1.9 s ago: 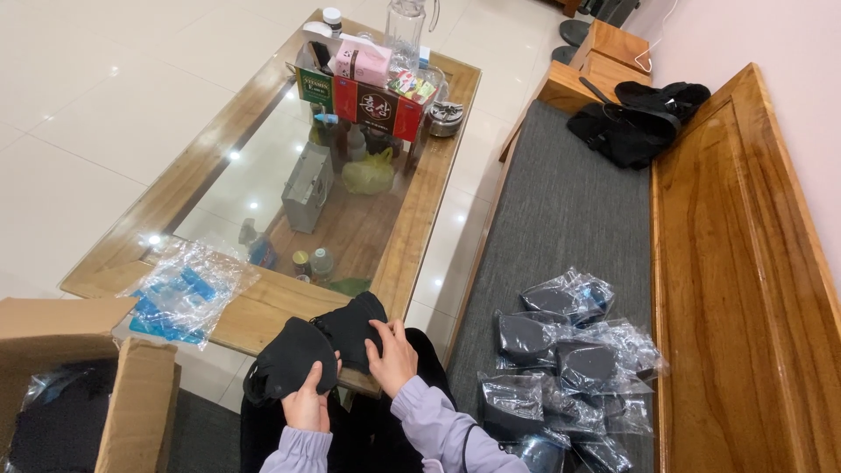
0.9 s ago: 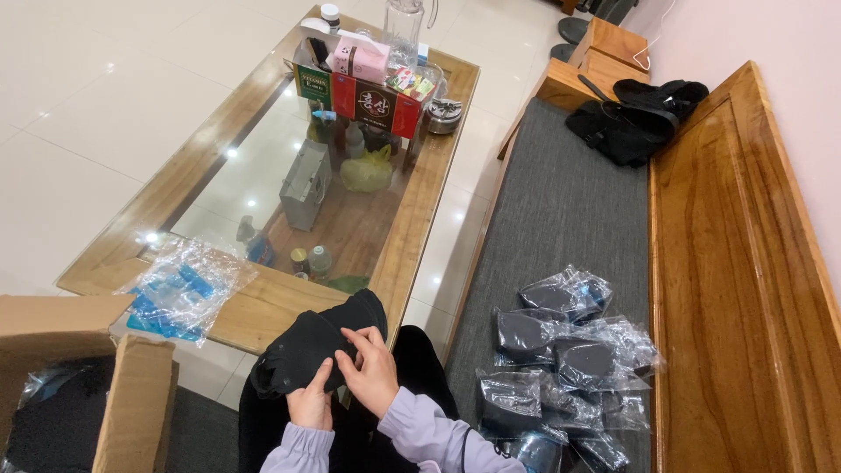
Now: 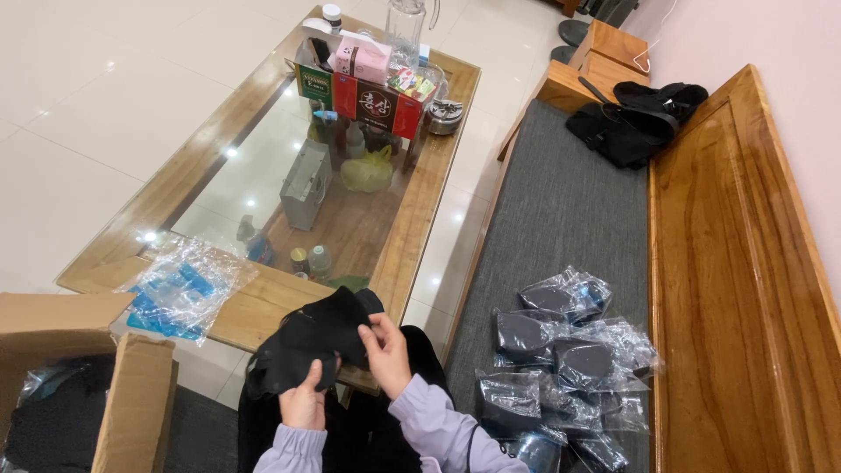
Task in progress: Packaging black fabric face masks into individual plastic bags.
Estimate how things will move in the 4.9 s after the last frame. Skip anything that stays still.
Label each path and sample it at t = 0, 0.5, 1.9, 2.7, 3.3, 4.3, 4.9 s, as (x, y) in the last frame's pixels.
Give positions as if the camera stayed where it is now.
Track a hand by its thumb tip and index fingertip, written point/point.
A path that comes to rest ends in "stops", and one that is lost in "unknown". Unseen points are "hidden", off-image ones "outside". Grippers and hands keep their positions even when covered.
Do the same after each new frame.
bunch of black fabric masks: (285, 365) (277, 361) (290, 356) (292, 357) (257, 369) (284, 360) (289, 355)
left hand: (320, 362)/(297, 343) (305, 363)/(286, 352) (321, 360)/(314, 350) (329, 361)/(308, 351) (281, 366)/(272, 358) (316, 361)/(307, 353) (325, 360)/(295, 349)
right hand: (361, 326)/(364, 324) (368, 328)/(372, 328) (349, 336)/(345, 331) (335, 358)/(336, 355) (367, 334)/(369, 334) (369, 335)/(369, 320) (369, 330)/(369, 316)

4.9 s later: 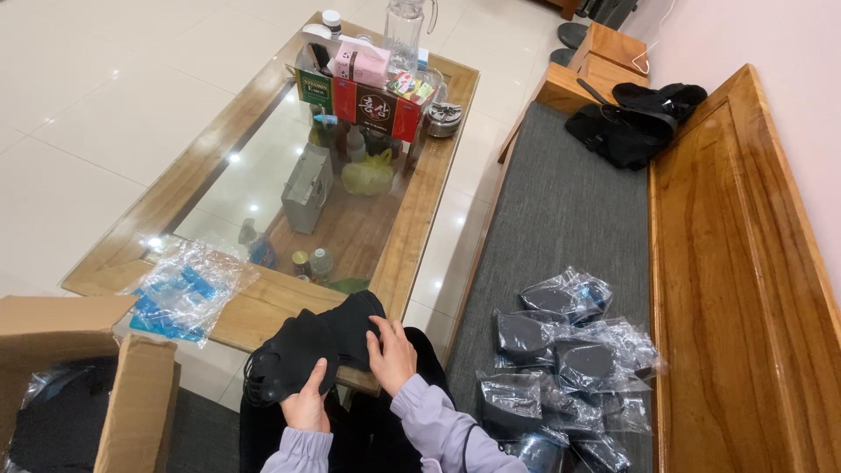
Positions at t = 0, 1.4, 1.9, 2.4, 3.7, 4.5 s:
bunch of black fabric masks: (290, 357) (259, 371) (277, 365) (284, 362) (308, 355) (264, 366)
left hand: (325, 362)/(296, 351) (285, 365)/(287, 355) (303, 363)/(305, 355) (313, 362)/(318, 355) (337, 364)/(320, 350) (287, 363)/(291, 355)
right hand: (370, 333)/(370, 319) (370, 336)/(376, 333) (369, 339)/(376, 317) (368, 338)/(369, 321) (342, 346)/(349, 344) (365, 334)/(373, 330)

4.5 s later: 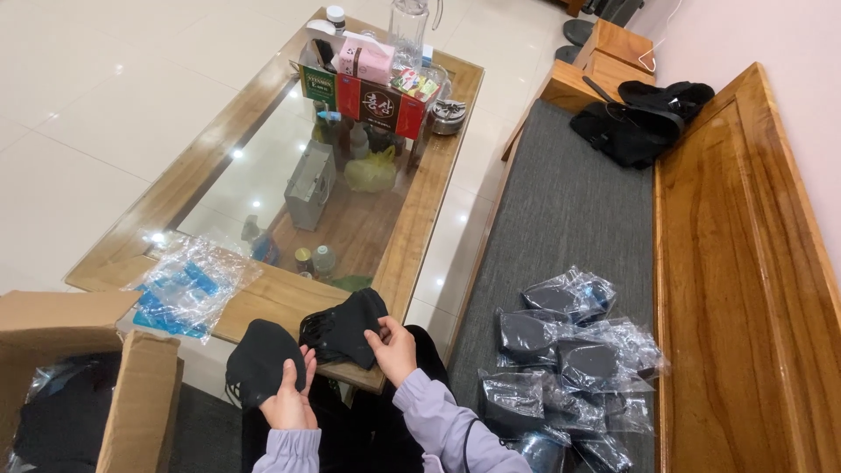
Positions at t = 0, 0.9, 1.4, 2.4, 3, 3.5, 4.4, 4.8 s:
bunch of black fabric masks: (265, 363) (284, 356) (302, 350) (269, 361) (277, 360) (281, 358) (304, 347) (327, 339)
left hand: (289, 360)/(292, 352) (312, 360)/(294, 349) (326, 359)/(308, 346) (291, 358)/(301, 357) (300, 359)/(310, 356) (303, 358)/(315, 358) (318, 359)/(317, 352) (331, 361)/(311, 355)
right hand: (367, 332)/(374, 327) (365, 333)/(366, 317) (345, 340)/(343, 336) (364, 329)/(370, 328) (370, 331)/(378, 315) (370, 332)/(371, 313) (361, 330)/(358, 324) (346, 338)/(352, 342)

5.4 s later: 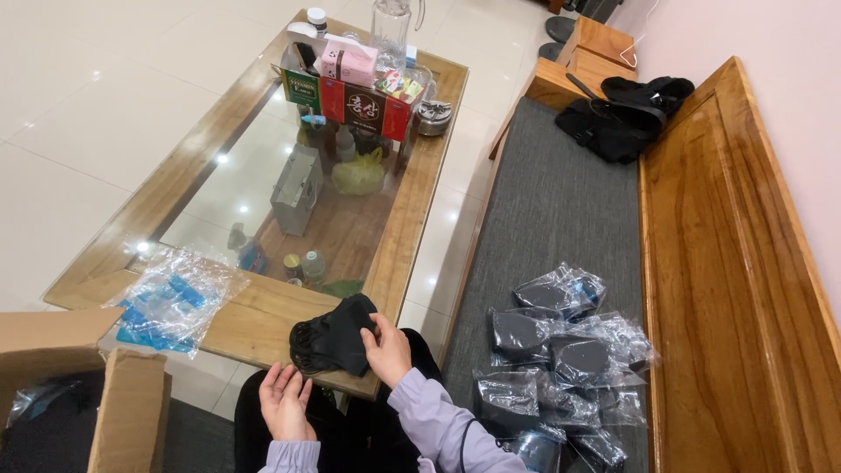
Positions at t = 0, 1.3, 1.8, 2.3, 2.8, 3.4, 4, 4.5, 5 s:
stack of black fabric masks: (335, 336) (333, 357) (347, 358) (348, 354) (354, 351) (360, 347) (359, 350) (338, 361) (332, 362)
left hand: (297, 375)/(277, 364) (326, 359)/(302, 303) (329, 367)/(334, 329) (336, 367)/(333, 326) (344, 364)/(337, 323) (332, 367)/(347, 326) (340, 361)/(344, 326) (327, 338)/(301, 324) (312, 336)/(327, 326)
right hand: (364, 329)/(368, 319) (341, 358)/(352, 340) (344, 366)/(347, 334) (354, 360)/(349, 329) (359, 357)/(353, 327) (362, 352)/(358, 333) (364, 351)/(363, 336) (341, 354)/(333, 340) (333, 356)/(331, 337)

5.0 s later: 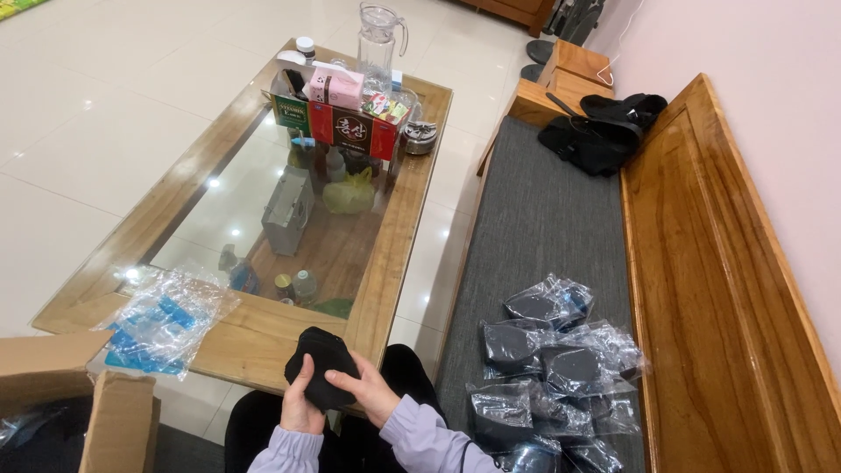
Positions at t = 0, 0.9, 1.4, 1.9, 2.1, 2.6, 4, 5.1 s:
stack of black fabric masks: (323, 368) (339, 350) (338, 352) (340, 350) (341, 350) (349, 342) (339, 341) (342, 343)
clear plastic bag with blue print: (167, 317) (167, 317) (168, 319) (160, 310) (227, 321) (266, 337) (319, 323) (336, 339)
left hand: (306, 355)/(321, 345) (212, 332)/(183, 306) (204, 334)/(199, 328) (157, 325)/(152, 309) (240, 351)/(252, 329) (310, 351)/(300, 347) (347, 380)/(347, 356) (276, 358)/(273, 331)
right hand: (327, 373)/(324, 355) (341, 345)/(346, 347) (342, 348)/(344, 348) (344, 348)/(345, 346) (345, 345)/(348, 345) (343, 339)/(352, 330) (347, 341)/(345, 325) (359, 334)/(347, 313)

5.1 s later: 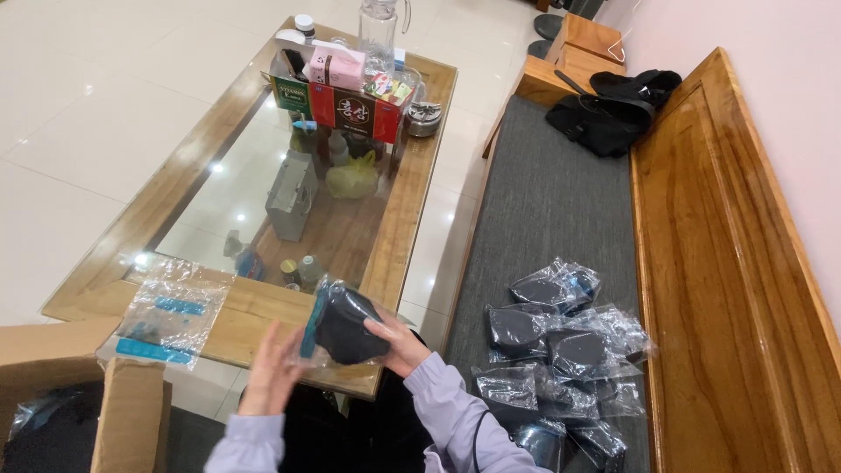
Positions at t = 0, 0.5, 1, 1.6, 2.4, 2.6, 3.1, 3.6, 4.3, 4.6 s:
stack of black fabric masks: (348, 328) (331, 363) (329, 350) (370, 341) (602, 385) (602, 404) (595, 415) (595, 415) hidden hidden
clear plastic bag with blue print: (342, 325) (340, 359) (336, 346) (370, 338) (611, 386) (611, 402) (600, 413) (600, 413) hidden hidden
left hand: (282, 343)/(279, 316) (315, 357)/(324, 344) (311, 354)/(322, 337) (345, 351)/(343, 341) (316, 395)/(328, 384) (320, 397)/(329, 389) (330, 404)/(337, 392) (267, 449)/(277, 425) outside outside
right hand: (365, 319)/(353, 298) (337, 352)/(343, 329) (340, 359)/(343, 343) (365, 357)/(369, 321) (604, 383)/(629, 394) (610, 407)/(629, 408) (594, 384)/(635, 380) (323, 362)/(317, 340) (320, 368)/(312, 362) (320, 367)/(311, 365)

